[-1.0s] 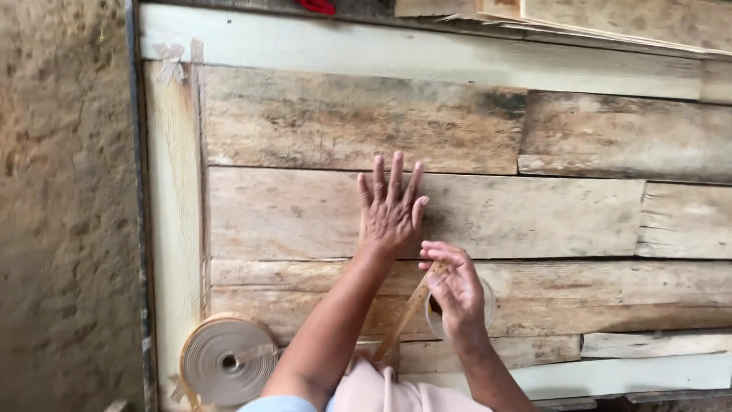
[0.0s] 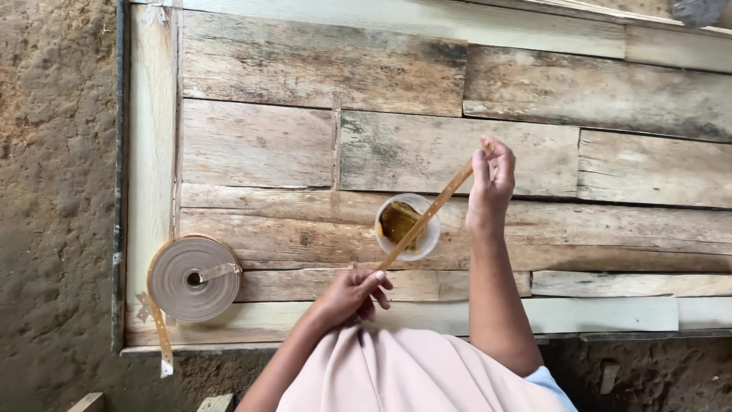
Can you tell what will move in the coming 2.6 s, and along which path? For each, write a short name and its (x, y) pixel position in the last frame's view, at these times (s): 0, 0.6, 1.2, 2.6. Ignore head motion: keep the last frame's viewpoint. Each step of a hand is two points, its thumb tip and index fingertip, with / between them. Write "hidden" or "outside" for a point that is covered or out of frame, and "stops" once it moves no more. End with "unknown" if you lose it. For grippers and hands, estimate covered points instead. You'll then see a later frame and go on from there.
strip of brown perforated paper tape: (421, 223) (404, 228) (412, 215) (442, 406)
left hand: (382, 273)/(390, 288) (390, 252)/(395, 273) (399, 257)/(405, 275) (417, 323)/(427, 299)
right hand: (478, 150)/(481, 139) (436, 226)/(429, 212) (418, 265)/(390, 231) (447, 359)/(434, 369)

